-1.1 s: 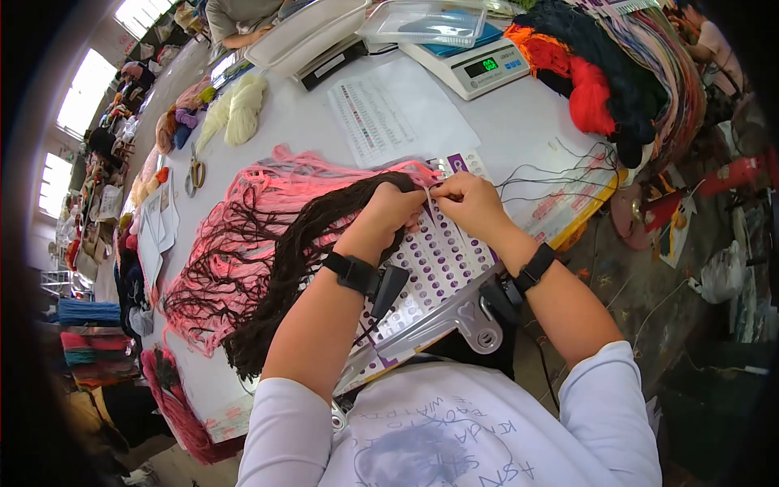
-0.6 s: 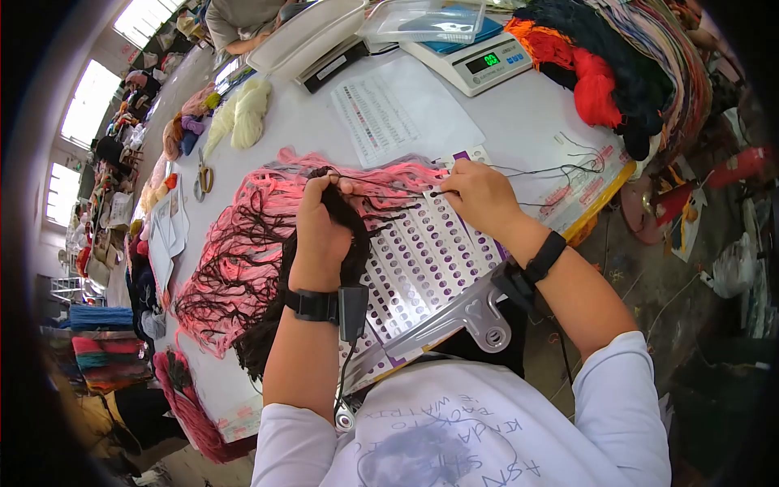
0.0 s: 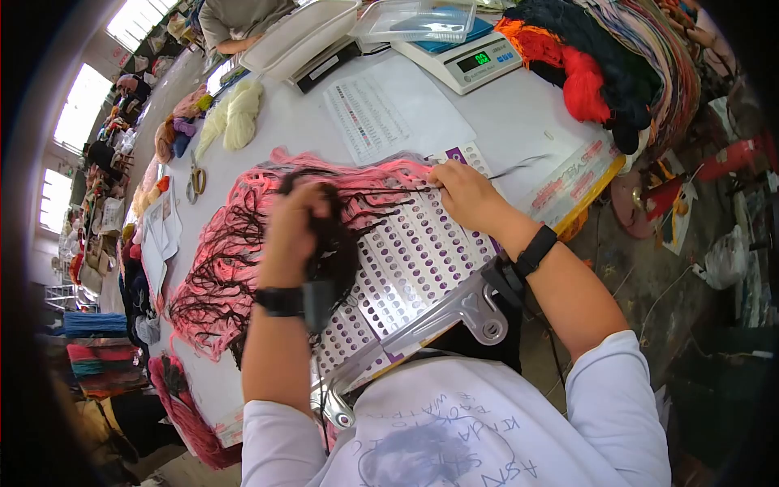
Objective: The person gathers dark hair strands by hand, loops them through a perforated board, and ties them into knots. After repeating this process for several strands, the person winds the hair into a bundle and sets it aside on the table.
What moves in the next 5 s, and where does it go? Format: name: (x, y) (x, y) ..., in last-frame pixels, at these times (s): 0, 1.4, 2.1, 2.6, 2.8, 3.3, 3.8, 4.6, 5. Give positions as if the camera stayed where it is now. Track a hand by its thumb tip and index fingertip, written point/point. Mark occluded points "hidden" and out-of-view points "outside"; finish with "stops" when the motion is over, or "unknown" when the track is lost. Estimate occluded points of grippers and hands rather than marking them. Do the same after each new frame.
dark brown yarn bundle: (331, 243) (312, 268) (273, 282) (316, 232) (322, 231) (324, 235) (331, 227) (289, 280) (266, 301)
single dark brown strand: hidden (319, 291) (470, 211) (531, 179) (530, 179) (529, 169) (532, 168) (346, 202) hidden
left hand: (316, 186)/(310, 193) (283, 270)/(330, 245) (190, 220)/(191, 222) (440, 184)/(440, 192) (438, 189)/(435, 199) (407, 173)/(409, 181) (432, 179)/(434, 171) (236, 217)/(236, 222) (177, 349)/(177, 302)
right hand: (446, 190)/(436, 181) (316, 286)/(317, 282) (713, 143)/(716, 155) (454, 175)/(457, 177) (451, 179)/(453, 180) (460, 185)/(452, 178) (459, 172)/(461, 168) (409, 194)/(403, 161) (288, 364)/(282, 353)

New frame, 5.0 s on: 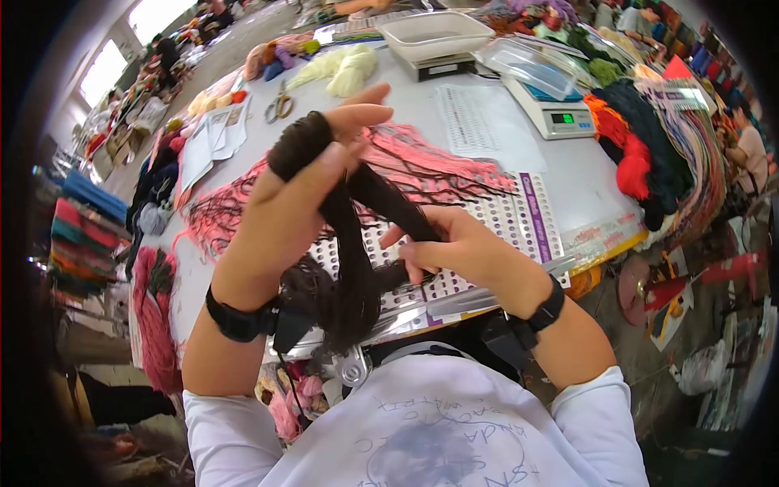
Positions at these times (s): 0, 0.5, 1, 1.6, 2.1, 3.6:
dark brown yarn bundle: (347, 219) (372, 252) (403, 259) (435, 247) (599, 44) (633, 101)
dark teal yarn bundle: (651, 140) (651, 140) (651, 140) (651, 140) (651, 140) (671, 147)
left hand: (362, 158)/(390, 125) (305, 269)/(350, 254) (377, 327)/(432, 271) (434, 236)/(437, 207) (349, 216)/(346, 194) (361, 248)/(368, 247)
right hand: (400, 256)/(387, 249) (416, 245)/(409, 224) (431, 240)/(423, 222) (486, 272)/(490, 213) (690, 59)/(690, 52) (708, 172)/(705, 168)

